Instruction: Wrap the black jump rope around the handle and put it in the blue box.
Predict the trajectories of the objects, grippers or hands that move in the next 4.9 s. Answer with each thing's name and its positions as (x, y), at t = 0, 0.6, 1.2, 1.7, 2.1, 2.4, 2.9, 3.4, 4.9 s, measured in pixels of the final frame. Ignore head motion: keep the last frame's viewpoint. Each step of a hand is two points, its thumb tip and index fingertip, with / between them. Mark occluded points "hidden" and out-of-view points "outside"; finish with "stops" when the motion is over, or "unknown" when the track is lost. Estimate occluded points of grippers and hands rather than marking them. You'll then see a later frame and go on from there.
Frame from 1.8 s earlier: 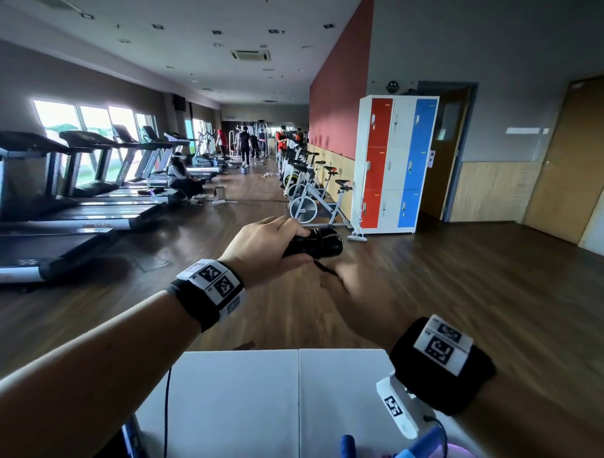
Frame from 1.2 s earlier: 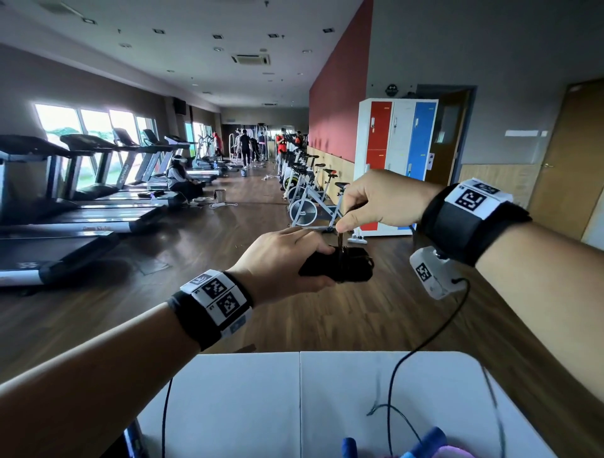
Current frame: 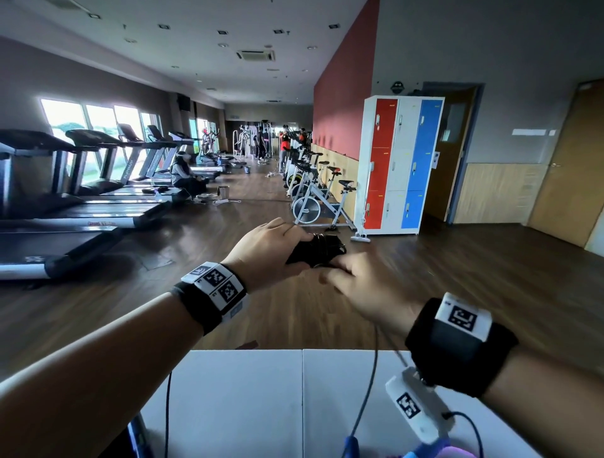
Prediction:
black jump rope: (310, 251) (336, 265) (341, 258) (338, 261) (331, 261) (320, 260) (334, 271) (347, 258) (342, 275)
left hand: (304, 268)/(305, 241) (330, 281)/(332, 250) (342, 272)/(336, 247) (338, 277)/(337, 241) (332, 276)/(320, 243) (321, 274)/(312, 244) (331, 283)/(325, 254) (341, 274)/(337, 234) (327, 291)/(335, 261)
right hand: (319, 271)/(329, 291) (344, 232)/(356, 230) (338, 277)/(340, 282) (357, 249)/(334, 281) (345, 255)/(322, 280) (334, 295)/(326, 306) (344, 236)/(354, 237) (347, 230)/(351, 241) (346, 230)/(358, 228)

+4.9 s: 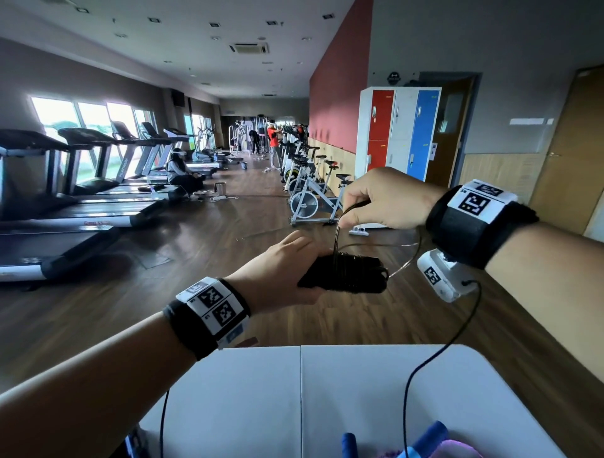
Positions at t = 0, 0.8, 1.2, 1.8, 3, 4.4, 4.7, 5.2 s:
black jump rope: (336, 272) (325, 261) (319, 264) (338, 275) (329, 280) (339, 258) (334, 258) (331, 267)
left hand: (321, 289)/(328, 257) (325, 278)/(320, 246) (320, 285)/(320, 253) (329, 294)/(324, 261) (324, 287)/(331, 271) (327, 267)/(337, 232) (320, 270)/(330, 238) (323, 280)/(331, 252)
right hand: (339, 226)/(352, 223) (328, 296)/(325, 308) (339, 268)/(337, 275) (339, 243)/(350, 236) (341, 286)/(349, 281) (331, 294)/(329, 301) (344, 279)/(345, 287) (338, 259)/(354, 259)

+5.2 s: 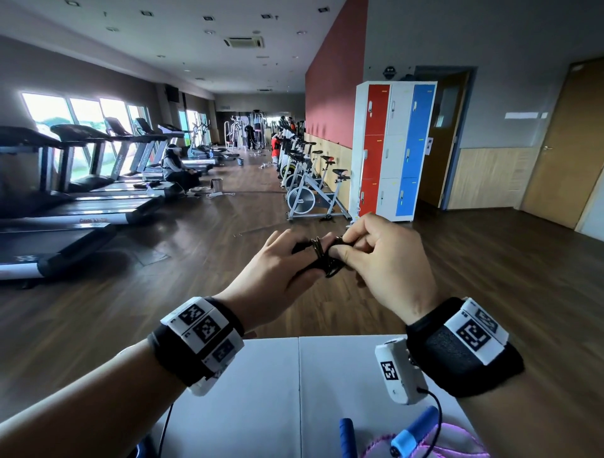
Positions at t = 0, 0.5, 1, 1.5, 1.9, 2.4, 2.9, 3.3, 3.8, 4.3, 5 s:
left hand: (319, 268)/(327, 241) (322, 272)/(323, 253) (311, 278)/(325, 244) (315, 277)/(322, 262) (317, 269)/(322, 257) (315, 268)/(321, 264) (323, 277)/(315, 278) (320, 271)/(311, 276) (322, 279)/(315, 282) (333, 294)/(322, 274) (322, 236)/(331, 255)
right hand: (334, 248)/(349, 248) (332, 260)/(332, 254) (324, 260)/(326, 252) (329, 258)/(326, 250) (327, 263)/(324, 256) (328, 263)/(327, 256) (323, 260)/(324, 266) (340, 254)/(342, 261) (340, 249)/(348, 261) (339, 253)/(332, 251) (340, 241)/(331, 250)

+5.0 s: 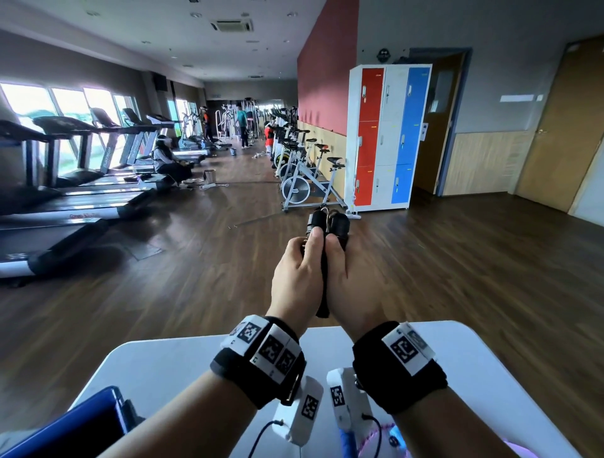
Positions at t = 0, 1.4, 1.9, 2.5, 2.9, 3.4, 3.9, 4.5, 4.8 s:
black jump rope: (326, 257) (325, 259) (318, 267) (315, 269) (263, 293) (91, 426) (64, 455) outside outside
left hand: (315, 228)/(325, 247) (316, 227)/(326, 253) (304, 235)/(323, 258) (284, 241)/(308, 254) (259, 284)/(265, 294) outside outside stops
right hand: (334, 232)/(325, 242) (338, 232)/(315, 246) (335, 243)/(318, 261) (323, 258)/(293, 263) (275, 281)/(253, 293) (90, 412)/(97, 435) (57, 448)/(84, 454) outside outside

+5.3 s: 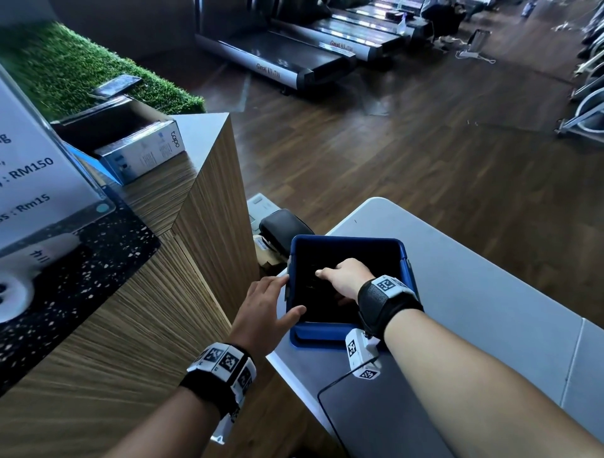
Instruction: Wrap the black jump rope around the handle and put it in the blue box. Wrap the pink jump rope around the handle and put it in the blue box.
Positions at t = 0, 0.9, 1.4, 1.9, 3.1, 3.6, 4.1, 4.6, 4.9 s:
left hand: (302, 304)/(285, 272) (471, 352)/(470, 327) outside outside outside unknown
right hand: (313, 271)/(326, 285) (521, 367)/(526, 359) outside outside outside unknown

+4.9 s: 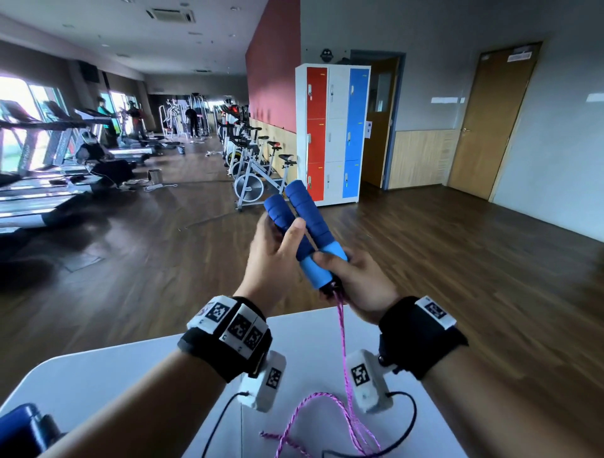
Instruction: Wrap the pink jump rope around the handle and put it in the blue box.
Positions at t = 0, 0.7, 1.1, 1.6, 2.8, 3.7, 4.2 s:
pink jump rope with blue handles: (307, 238) (303, 218) (296, 212) (291, 212) (289, 225) (278, 214) (299, 217)
left hand: (302, 221)/(289, 211) (304, 239)/(293, 190) (308, 230)/(283, 187) (297, 229)/(276, 193) (283, 239)/(290, 204) (282, 228)/(274, 198) (297, 236)/(293, 208)
right hand: (314, 256)/(312, 264) (317, 180)/(313, 202) (328, 177)/(325, 196) (318, 202)/(316, 210) (279, 188)/(300, 198) (289, 251)/(292, 273) (307, 175)/(325, 190)

